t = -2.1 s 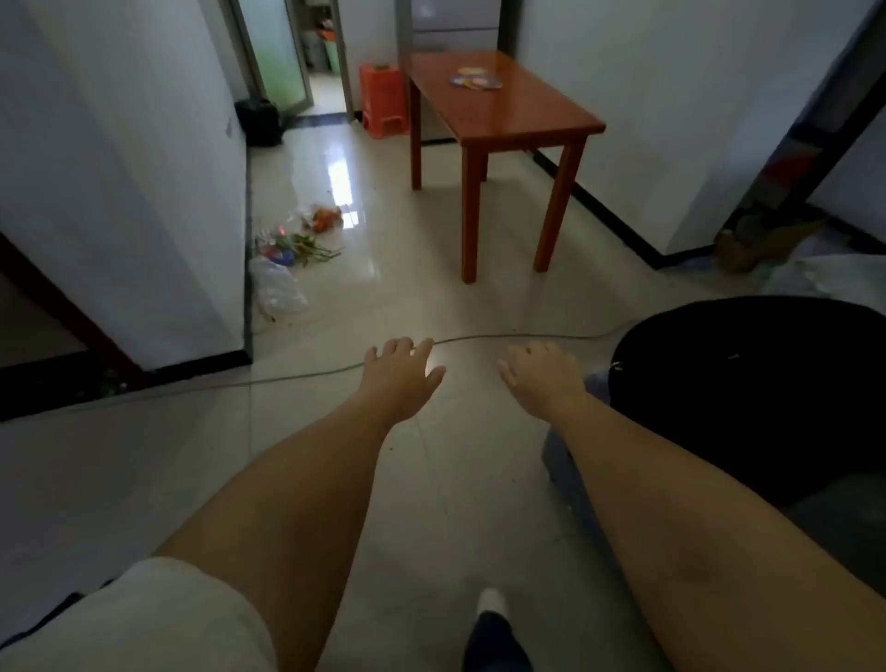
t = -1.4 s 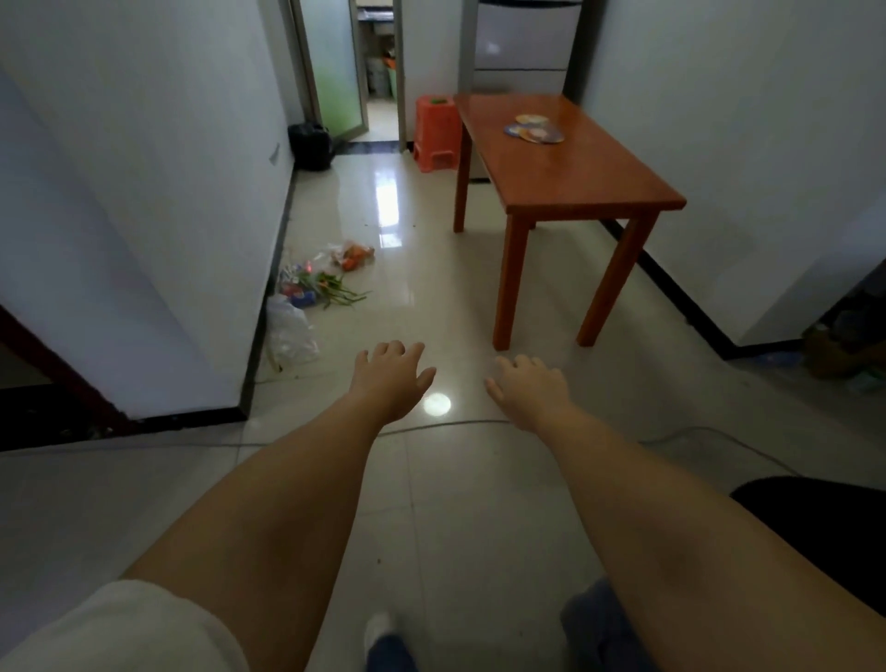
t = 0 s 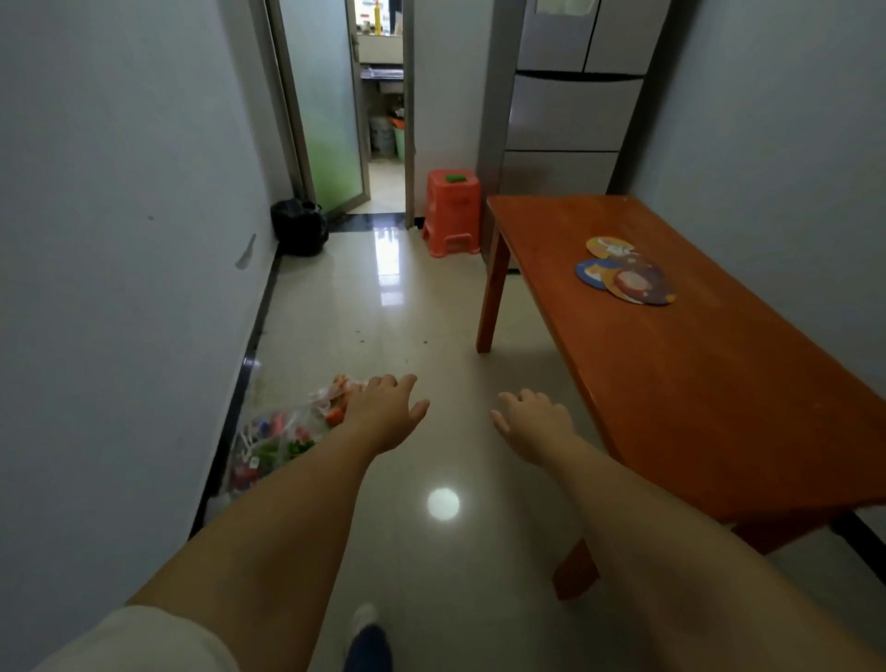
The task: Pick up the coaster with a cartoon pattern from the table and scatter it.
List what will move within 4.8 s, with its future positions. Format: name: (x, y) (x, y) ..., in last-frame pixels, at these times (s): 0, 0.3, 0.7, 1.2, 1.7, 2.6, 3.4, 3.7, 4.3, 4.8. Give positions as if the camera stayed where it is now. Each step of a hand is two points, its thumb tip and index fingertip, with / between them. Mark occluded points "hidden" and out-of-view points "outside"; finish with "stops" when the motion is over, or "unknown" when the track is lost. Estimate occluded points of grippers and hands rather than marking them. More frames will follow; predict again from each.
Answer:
purple coaster with pink bear and balloon: (642, 283) (642, 283) (642, 283) (642, 283) (643, 285) (626, 255) (545, 223) stops
left hand: (425, 401)/(409, 376) (438, 294)/(429, 280) (500, 251)/(496, 244) (590, 240)/(587, 236) (629, 269)/(625, 260) (603, 245)/(600, 236) (535, 218)/(532, 209) (539, 220)/(534, 223) (596, 236)/(596, 240) (614, 271)/(613, 260)
right hand: (495, 410)/(504, 403) (492, 308)/(501, 308) (550, 265)/(560, 270) (645, 267)/(656, 271) (665, 297)/(682, 306) (656, 267)/(656, 265) (568, 235)/(565, 231) (566, 240)/(566, 242) (638, 258)/(630, 261) (658, 309)/(651, 306)

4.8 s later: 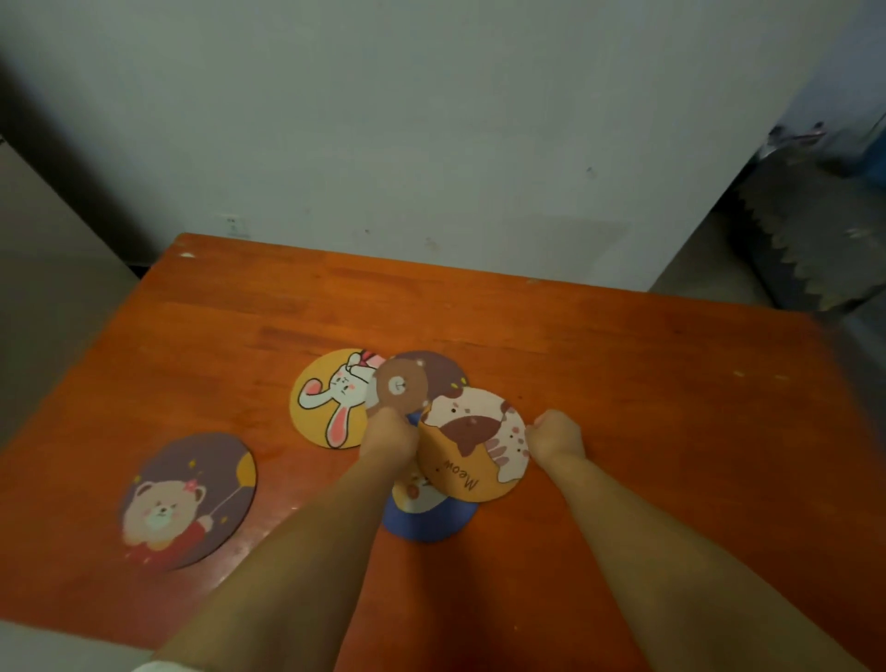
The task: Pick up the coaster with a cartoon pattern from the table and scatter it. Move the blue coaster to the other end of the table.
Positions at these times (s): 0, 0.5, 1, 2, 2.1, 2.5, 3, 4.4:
orange Meow cat coaster: (472, 443) (488, 442) (646, 547) (690, 576) stops
blue dog coaster: (426, 499) (426, 499) (426, 499) (426, 499) (426, 499) (425, 476) (437, 471) outside
left hand: (405, 429)/(405, 436) (433, 429)/(423, 441) (579, 519)/(579, 532) (567, 532)/(547, 518) (513, 501)/(507, 512) (347, 471)/(349, 489) (382, 455)/(372, 460) outside
right hand: (533, 429)/(531, 441) (544, 428)/(542, 428) (724, 531)/(714, 521) (719, 526)/(713, 513) (664, 492)/(659, 495) (472, 445)/(483, 449) (485, 447)/(488, 458) outside

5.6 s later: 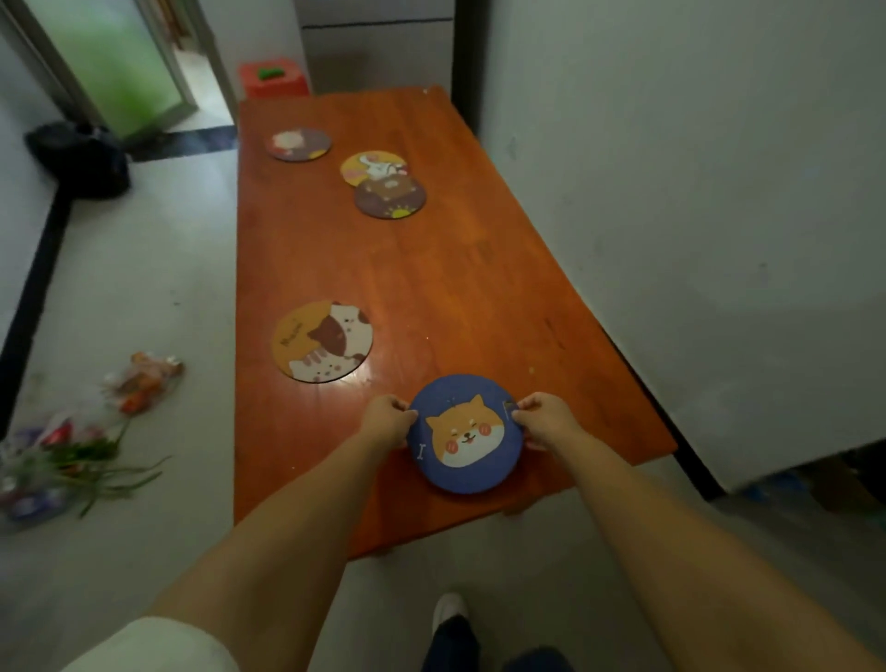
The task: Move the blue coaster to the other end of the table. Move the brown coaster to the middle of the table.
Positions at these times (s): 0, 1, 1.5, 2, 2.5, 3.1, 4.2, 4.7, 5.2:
blue dog coaster: (467, 432) (444, 434) stops
brown bear coaster with sun: (390, 197) (390, 197) (390, 197) (390, 197) (390, 197) (390, 197) (402, 197) (477, 249) (515, 277)
left hand: (409, 415)/(402, 418) (453, 353)/(446, 364) (617, 278)/(624, 286) (631, 219)/(642, 219) (528, 166)/(538, 168) (410, 180)/(422, 167) (411, 220)/(404, 235) (485, 282)/(480, 290) (514, 321)/(523, 312)
right hand: (514, 413)/(521, 415) (572, 354)/(578, 362) (725, 284)/(726, 286) (717, 206)/(718, 211) (585, 139)/(584, 144) (423, 132)/(427, 140) (387, 180)/(390, 169) (448, 229)/(455, 217) (481, 264)/(496, 248)

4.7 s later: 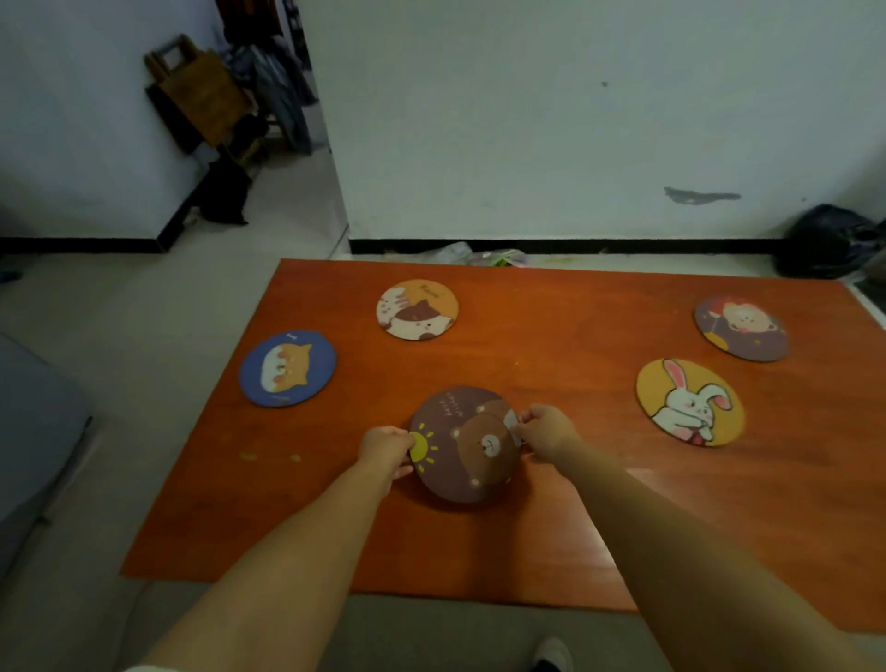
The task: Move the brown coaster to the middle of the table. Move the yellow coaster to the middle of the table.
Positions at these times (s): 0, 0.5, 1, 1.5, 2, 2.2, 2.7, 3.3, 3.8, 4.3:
brown bear coaster with sun: (465, 445) (404, 476) (406, 484) (417, 478) stops
yellow rabbit coaster: (689, 402) (689, 402) (689, 402) (689, 402) (689, 402) (689, 401) (700, 410) (832, 451) (846, 515) (836, 510)
left hand: (415, 439)/(415, 439) (356, 458)/(355, 465) (370, 461)/(360, 455) (500, 414)/(489, 412) (642, 410)/(637, 409) (645, 395)/(630, 388) (646, 389)/(651, 394) (759, 433)/(776, 446) (776, 494)/(795, 509) (776, 503)/(757, 501)
right hand: (516, 428)/(524, 431) (457, 458)/(463, 475) (466, 473)/(484, 475) (616, 459)/(619, 464) (756, 430)/(748, 435) (752, 415)/(746, 413) (746, 413)/(763, 416) (876, 433)/outside outside outside

